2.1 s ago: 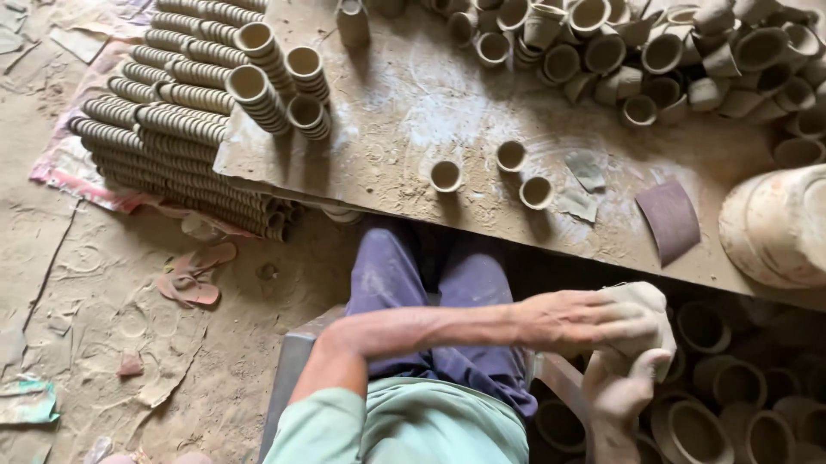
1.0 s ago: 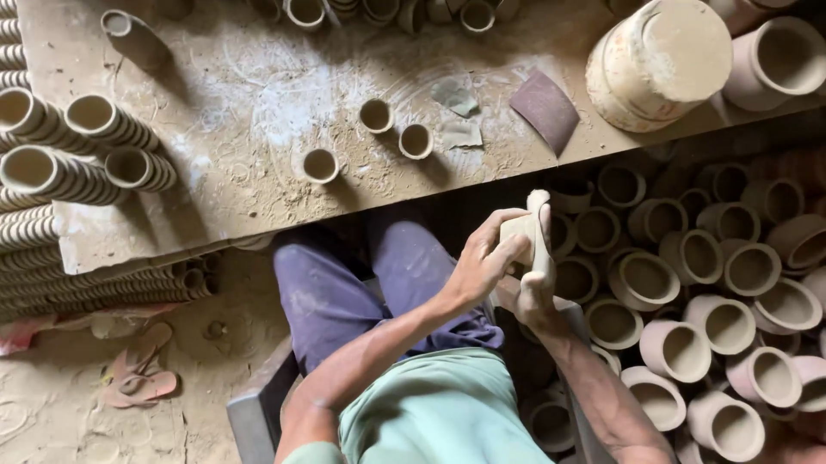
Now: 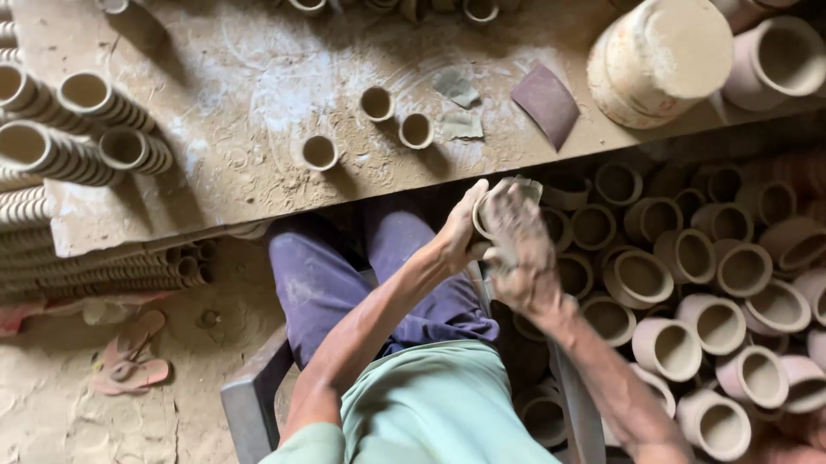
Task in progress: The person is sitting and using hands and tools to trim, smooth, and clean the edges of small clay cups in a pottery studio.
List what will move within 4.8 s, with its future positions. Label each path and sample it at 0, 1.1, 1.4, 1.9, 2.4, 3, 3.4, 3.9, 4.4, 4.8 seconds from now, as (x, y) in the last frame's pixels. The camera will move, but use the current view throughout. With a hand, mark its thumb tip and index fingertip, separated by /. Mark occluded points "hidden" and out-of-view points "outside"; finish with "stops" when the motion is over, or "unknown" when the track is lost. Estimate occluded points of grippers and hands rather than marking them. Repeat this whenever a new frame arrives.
small ribbed clay cup: (487, 217) (476, 206) (473, 206) (472, 216) (469, 224) (474, 212) (477, 204) (481, 194) (488, 203) (474, 189)
large rounded grey-green sandpaper piece: (514, 210) (552, 213) (541, 220) (493, 209) (493, 216) (485, 213) (499, 201) (537, 202) (510, 222) (514, 194)
left hand: (483, 182)/(513, 203) (463, 182)/(484, 199) (465, 183)/(493, 202) (480, 195)/(502, 197) (478, 189)/(496, 192) (491, 173)/(511, 179) (479, 174)/(496, 176) (464, 167)/(488, 183) (495, 189)/(496, 178) (513, 197)/(505, 187)
right hand: (489, 247)/(495, 193) (564, 230)/(551, 203) (531, 249)/(541, 194) (471, 246)/(471, 194) (468, 252)/(470, 204) (473, 244)/(477, 190) (472, 208)/(484, 158) (513, 218)/(527, 173) (541, 217)/(507, 184) (549, 205)/(506, 183)

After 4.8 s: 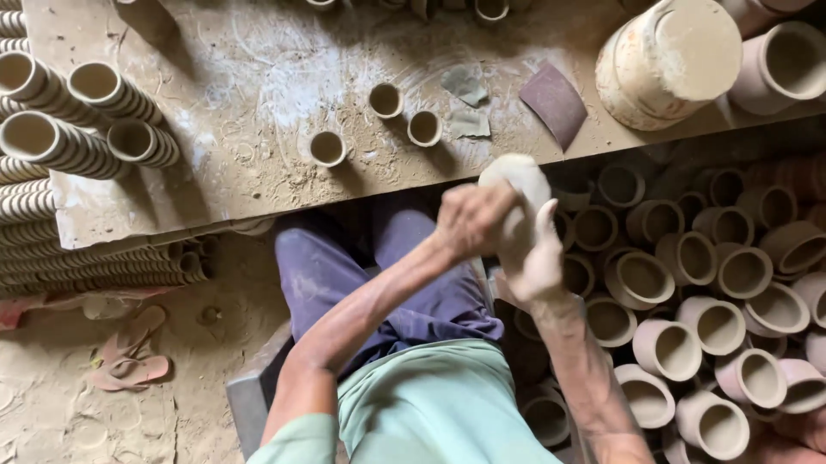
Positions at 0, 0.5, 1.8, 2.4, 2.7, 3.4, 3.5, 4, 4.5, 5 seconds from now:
small ribbed clay cup: (479, 187) (464, 171) hidden (471, 217) (481, 226) (485, 232) (483, 231) (490, 238) (499, 223) (516, 225)
large rounded grey-green sandpaper piece: (519, 193) (535, 192) (547, 200) (568, 226) (562, 229) (517, 219) (519, 219) (504, 206) (543, 217) (536, 215)
left hand: (518, 197)/(510, 186) (448, 137)/(472, 157) (511, 169)/(493, 166) (469, 190)/(491, 208) (478, 198)/(498, 218) (473, 198)/(499, 219) (472, 196)/(499, 216) (479, 209)/(500, 215) (493, 213)/(499, 206) (517, 236)/(509, 207)
right hand: (555, 205)/(512, 182) (554, 205)/(536, 182) (583, 195)/(546, 174) (604, 223)/(577, 198) (600, 227)/(572, 204) (504, 254)/(507, 214) (496, 259)/(498, 222) (486, 240)/(486, 197) (560, 234)/(546, 215) (595, 227)/(537, 206)

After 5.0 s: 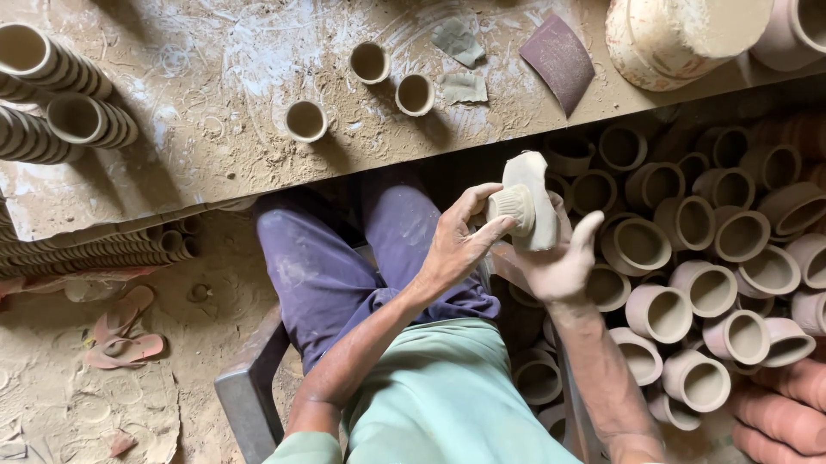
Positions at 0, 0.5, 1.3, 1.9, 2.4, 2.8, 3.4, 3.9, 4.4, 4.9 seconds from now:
small ribbed clay cup: (511, 210) (517, 210) (515, 219) (529, 215) (551, 229) (556, 223) (569, 235) (566, 228) (561, 221) (563, 241)
large rounded grey-green sandpaper piece: (533, 198) (536, 205) (531, 206) (547, 205) (579, 226) (578, 214) (602, 232) (601, 224) (588, 212) (594, 240)
left hand: (512, 223)/(504, 189) (514, 224)/(503, 188) (519, 234)/(509, 197) (499, 235)/(535, 212) (544, 240)/(551, 213) (516, 243)/(558, 233) (553, 262)/(555, 209) (548, 236)/(552, 200) (525, 246)/(564, 232) (553, 262)/(556, 214)
right hand: (597, 213)/(534, 187) (554, 209)/(527, 181) (543, 217)/(525, 178) (565, 221)/(544, 174) (571, 259)/(576, 187) (597, 239)/(576, 182) (595, 268)/(570, 199) (589, 261)/(593, 193) (600, 243)/(581, 180) (576, 272)/(578, 201)

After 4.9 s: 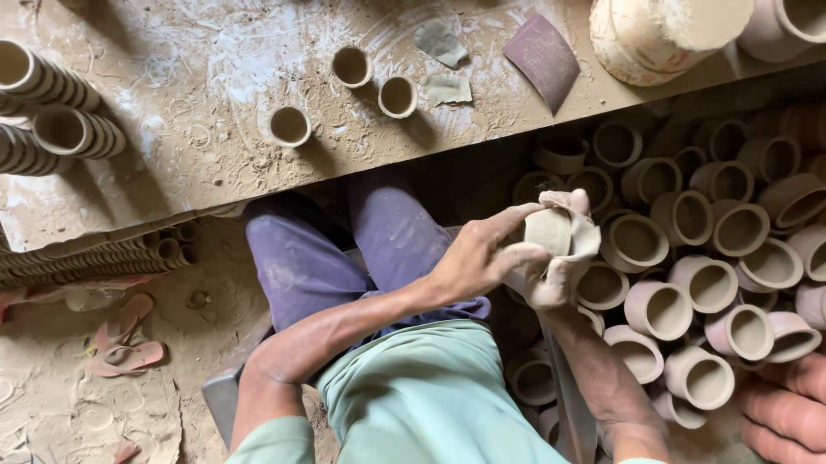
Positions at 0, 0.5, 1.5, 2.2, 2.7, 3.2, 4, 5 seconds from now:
small ribbed clay cup: (547, 233) (549, 231) (523, 204) (499, 198) (514, 174) (534, 201) (481, 233) (494, 230)
large rounded grey-green sandpaper piece: (577, 231) (583, 224) (561, 198) (556, 209) (560, 214) (546, 201) (563, 234) (505, 256)
left hand: (538, 255)/(540, 207) (535, 254)/(543, 202) (519, 233)/(524, 179) (472, 175)/(513, 193) (525, 201)/(511, 150) (542, 211)/(540, 180) (466, 201)/(502, 217) (477, 202)/(512, 220)
right hand: (559, 264)/(561, 193) (573, 252)/(574, 188) (604, 201)/(562, 157) (582, 225)/(567, 166) (598, 212)/(575, 166) (571, 191)/(542, 162) (595, 232)/(567, 200) (495, 287)/(494, 231)

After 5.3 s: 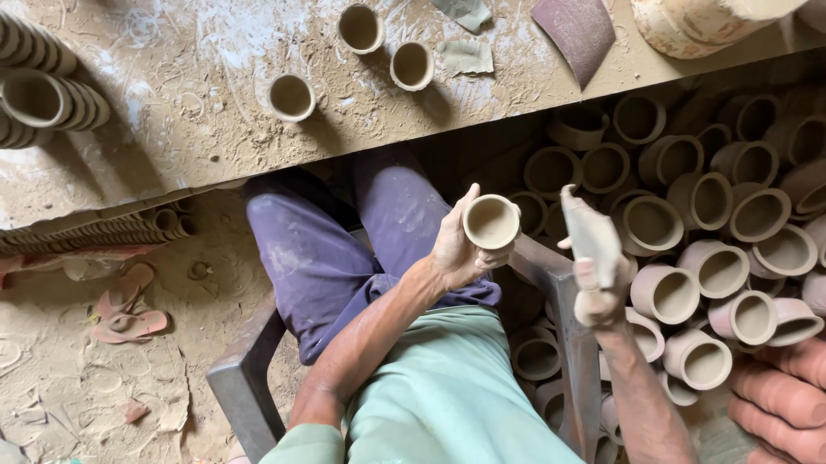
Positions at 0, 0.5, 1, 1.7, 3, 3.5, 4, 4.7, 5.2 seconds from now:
small ribbed clay cup: (490, 222) (504, 231) (500, 237) (502, 231) (495, 213) (457, 177) (468, 218) (460, 227) (434, 225)
large rounded grey-green sandpaper piece: (589, 238) (527, 259) (515, 272) (512, 278) (504, 249) (557, 176) (509, 94) (503, 108) (503, 108)
small squarish grey-green sandpaper scrap: (466, 57) (466, 57) (466, 57) (466, 57) (466, 57) (466, 57) (466, 57) (466, 57) (471, 40)
left hand: (473, 183)/(516, 218) (487, 189)/(527, 218) (488, 195)/(519, 222) (491, 193)/(518, 220) (496, 202)/(501, 210) (437, 142)/(468, 178) (456, 183)/(490, 209) (448, 190)/(480, 218) (420, 188)/(453, 212)
right hand: (582, 257)/(572, 225) (530, 271)/(526, 238) (528, 271)/(496, 248) (530, 291)/(501, 248) (509, 268)/(496, 260) (559, 185)/(561, 150) (509, 108)/(512, 75) (467, 78)/(479, 33) (488, 42)/(482, 38)

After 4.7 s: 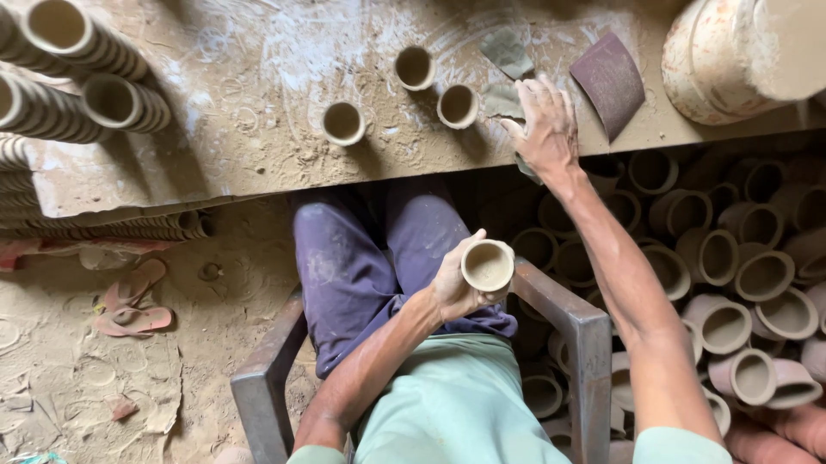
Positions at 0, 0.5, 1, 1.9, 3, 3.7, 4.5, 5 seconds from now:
small ribbed clay cup: (487, 267) (462, 261) (473, 241) hidden (500, 258) (515, 250) (507, 252) (525, 265)
small squarish grey-green sandpaper scrap: (503, 102) (518, 91) (532, 210) (559, 244) (519, 295) (550, 294) (594, 293) (573, 287)
left hand: (479, 229)/(507, 261) (452, 224)/(482, 252) (495, 243)/(490, 209) (546, 265)/(551, 255) (491, 212)/(517, 235) (518, 237)/(524, 244) (505, 209)/(525, 237) (529, 233)/(531, 251)
right hand: (505, 123)/(522, 84) (530, 94)/(525, 89) (548, 197)/(539, 197) (549, 274)/(563, 207) (518, 291)/(513, 268) (515, 292)/(512, 307) (586, 301)/(573, 269) (515, 293)/(516, 277)

